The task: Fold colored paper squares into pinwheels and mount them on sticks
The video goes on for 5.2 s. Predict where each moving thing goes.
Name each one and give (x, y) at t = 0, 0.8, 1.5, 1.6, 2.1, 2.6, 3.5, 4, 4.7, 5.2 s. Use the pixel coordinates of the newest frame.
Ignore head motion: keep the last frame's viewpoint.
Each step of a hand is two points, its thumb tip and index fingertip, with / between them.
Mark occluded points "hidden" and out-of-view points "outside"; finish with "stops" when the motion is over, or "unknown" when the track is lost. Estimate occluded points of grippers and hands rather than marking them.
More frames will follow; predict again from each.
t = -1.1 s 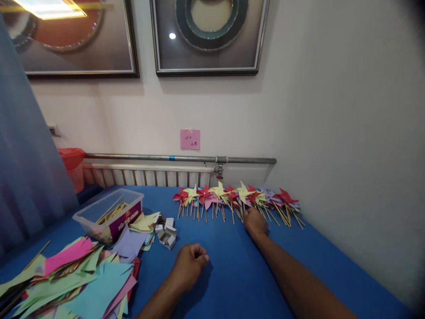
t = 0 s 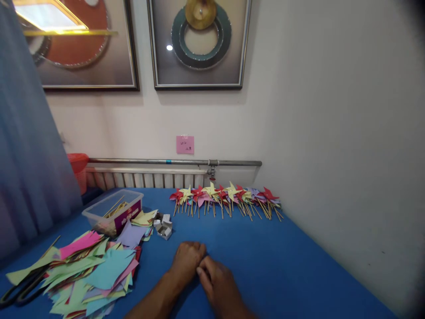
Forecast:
pale yellow paper square: (144, 217) (144, 217) (144, 217) (144, 217) (146, 218) (146, 218) (131, 208) (190, 232) (200, 232) (198, 237)
left hand: (200, 255)/(200, 256) (182, 296)/(184, 306) (140, 230)/(142, 232) (138, 223)/(143, 221) (136, 228)/(136, 231) (140, 226)/(138, 231) (132, 209)/(134, 213) (187, 225)/(183, 230) (184, 220)/(182, 230) (192, 229)/(189, 233)
right hand: (200, 268)/(200, 276) (205, 253)/(209, 269) (203, 254)/(208, 269) (203, 254)/(208, 269) (202, 255)/(207, 270) (202, 255)/(207, 269) (201, 256)/(206, 270) (196, 252)/(195, 224) (202, 229)/(197, 227) (199, 231)/(195, 230)

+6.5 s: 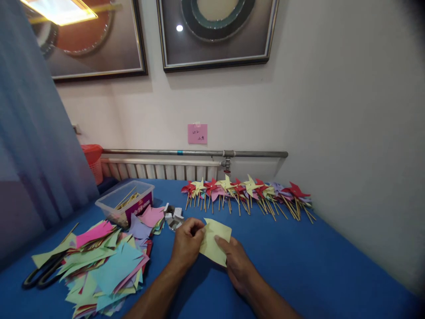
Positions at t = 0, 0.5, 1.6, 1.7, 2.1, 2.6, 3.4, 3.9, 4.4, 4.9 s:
left hand: (203, 229)/(204, 231) (204, 234)/(212, 238) (214, 236)/(204, 240) (213, 236)/(205, 240) (213, 238)/(205, 240) (212, 238)/(206, 240) (212, 241)/(207, 242) (211, 242)/(206, 242) (212, 241)/(207, 242) (212, 236)/(207, 241)
right hand: (212, 234)/(208, 232) (216, 229)/(212, 232) (211, 235)/(210, 231) (211, 235)/(209, 232) (209, 237)/(208, 233) (207, 237)/(206, 234) (218, 224)/(211, 229) (211, 235)/(213, 236) stops

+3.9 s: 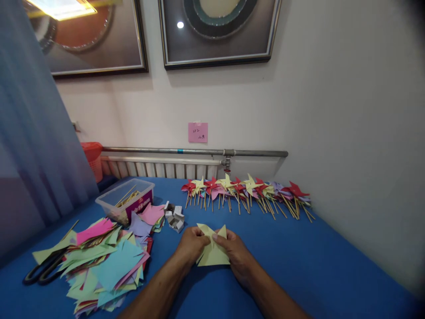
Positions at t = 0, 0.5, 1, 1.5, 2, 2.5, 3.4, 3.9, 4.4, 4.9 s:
pale yellow paper square: (212, 244) (213, 244) (213, 241) (214, 241) (211, 243) (205, 234) (210, 235) (210, 232) (208, 232) (212, 239)
left hand: (211, 240)/(206, 240) (212, 239)/(208, 239) (213, 234)/(208, 238) (212, 232)/(205, 236) (213, 236)/(208, 237) (204, 226)/(201, 227) (213, 231)/(210, 231) (208, 228)/(203, 233) (204, 227)/(199, 232) (212, 234)/(210, 237)
right hand: (212, 233)/(213, 233) (211, 233)/(209, 235) (212, 231)/(211, 231) (211, 231)/(210, 233) (210, 233)/(208, 234) (209, 252)/(205, 228) (217, 235)/(214, 242) (220, 225)/(219, 220) (221, 240)/(212, 239) (215, 233)/(217, 238)

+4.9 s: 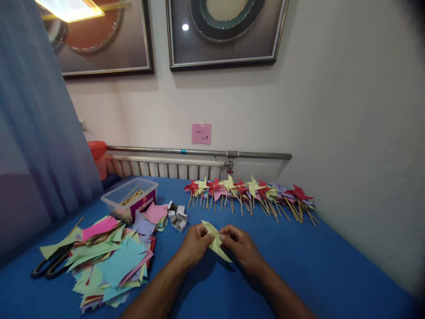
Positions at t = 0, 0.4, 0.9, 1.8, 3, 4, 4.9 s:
small open box of thumbtacks: (179, 223) (179, 223) (179, 223) (179, 223) (179, 223) (179, 223) (188, 226)
left hand: (215, 235)/(213, 238) (215, 235)/(211, 237) (218, 235)/(212, 239) (218, 235)/(211, 238) (217, 236)/(211, 239) (183, 223)/(179, 227) (188, 221)/(181, 227)
right hand: (219, 234)/(220, 239) (215, 237)/(215, 239) (217, 238)/(216, 225) (215, 234)/(213, 231) (214, 235)/(213, 232) (219, 232)/(218, 230) (220, 231)/(218, 230)

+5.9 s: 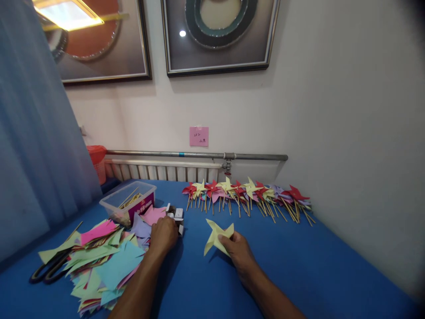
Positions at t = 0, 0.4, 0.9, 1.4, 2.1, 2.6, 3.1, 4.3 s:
left hand: (173, 224)/(173, 229) (178, 216)/(179, 220) (196, 244)/(197, 247) (191, 243)/(196, 244) (193, 249)/(201, 253) (191, 249)/(197, 252) (196, 243)/(197, 248) (195, 249)/(201, 252)

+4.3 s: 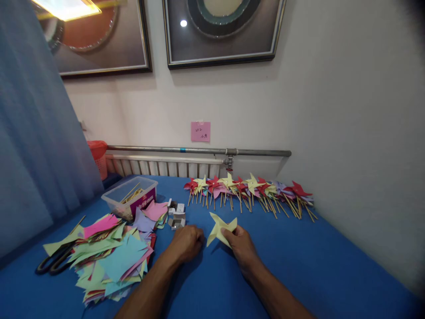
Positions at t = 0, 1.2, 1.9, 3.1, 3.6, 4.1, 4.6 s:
left hand: (197, 243)/(203, 246) (214, 233)/(213, 235) stops

